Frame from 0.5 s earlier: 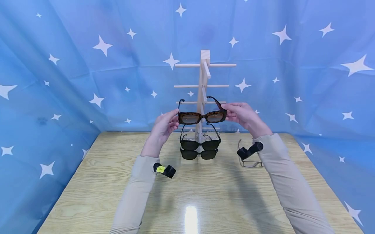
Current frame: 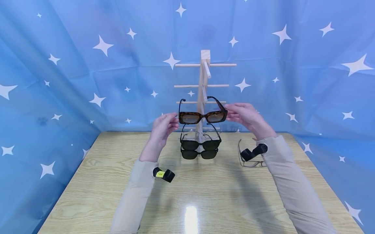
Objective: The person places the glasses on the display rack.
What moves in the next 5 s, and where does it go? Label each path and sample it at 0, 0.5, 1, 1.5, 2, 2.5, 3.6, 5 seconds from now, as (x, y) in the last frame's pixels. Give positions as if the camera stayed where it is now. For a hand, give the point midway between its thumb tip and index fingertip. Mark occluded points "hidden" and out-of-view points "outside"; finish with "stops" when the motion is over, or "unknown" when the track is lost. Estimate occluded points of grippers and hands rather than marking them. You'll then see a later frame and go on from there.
thin-framed clear glasses with orange tips: (254, 162) (254, 162) (254, 162) (254, 162) (254, 162) (254, 162) (254, 162) (266, 160)
left hand: (182, 115) (183, 122) (195, 131) (212, 141) (235, 151) (250, 163) (244, 161) (249, 157)
right hand: (229, 107) (238, 111) (249, 116) (259, 123) (267, 133) (272, 143) (282, 151) (287, 158)

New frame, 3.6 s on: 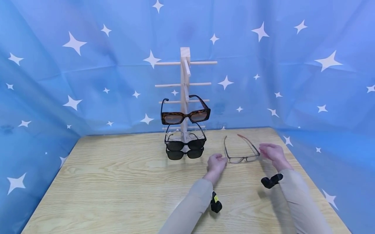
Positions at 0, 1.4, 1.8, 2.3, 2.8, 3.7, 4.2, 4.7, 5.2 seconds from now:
thin-framed clear glasses with orange tips: (244, 158) (247, 159) (251, 158) (255, 155) (258, 150) (210, 123) (189, 105) (184, 97) (183, 97)
left hand: (230, 157) (234, 153) (237, 150) (240, 145) (239, 138) (188, 113) (170, 96) (164, 89) (164, 90)
right hand: (265, 146) (270, 152) (276, 151) (282, 143) (286, 132) (242, 102) (221, 89) (214, 84) (213, 85)

